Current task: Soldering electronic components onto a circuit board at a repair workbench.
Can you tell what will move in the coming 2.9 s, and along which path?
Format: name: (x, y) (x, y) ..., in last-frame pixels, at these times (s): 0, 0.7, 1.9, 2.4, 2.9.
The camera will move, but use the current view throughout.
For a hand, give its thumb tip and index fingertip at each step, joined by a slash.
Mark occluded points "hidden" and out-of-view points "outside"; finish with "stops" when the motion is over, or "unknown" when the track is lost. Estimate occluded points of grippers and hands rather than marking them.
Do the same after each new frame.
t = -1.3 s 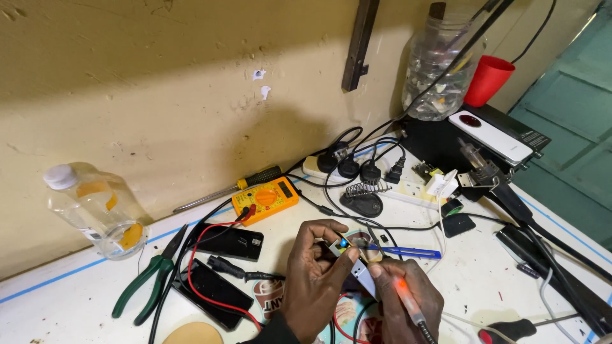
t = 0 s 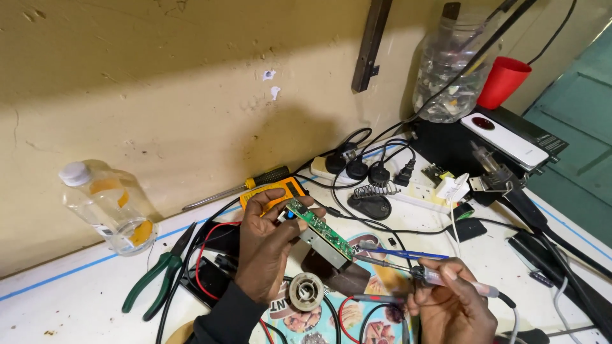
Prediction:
green circuit board with metal heatsink: (320, 234) (317, 237) (318, 230) (328, 245) (317, 244)
soldering iron with clear handle: (435, 277) (427, 276) (401, 302) (447, 275) (433, 276)
left hand: (304, 222)/(281, 196) (304, 226)/(288, 196) (302, 224)/(284, 207) (313, 236)/(297, 215) (306, 250)/(314, 218)
right hand: (447, 268)/(423, 263) (440, 266)/(417, 262) (413, 286)/(402, 294) (460, 270)/(443, 263) (440, 270)/(423, 265)

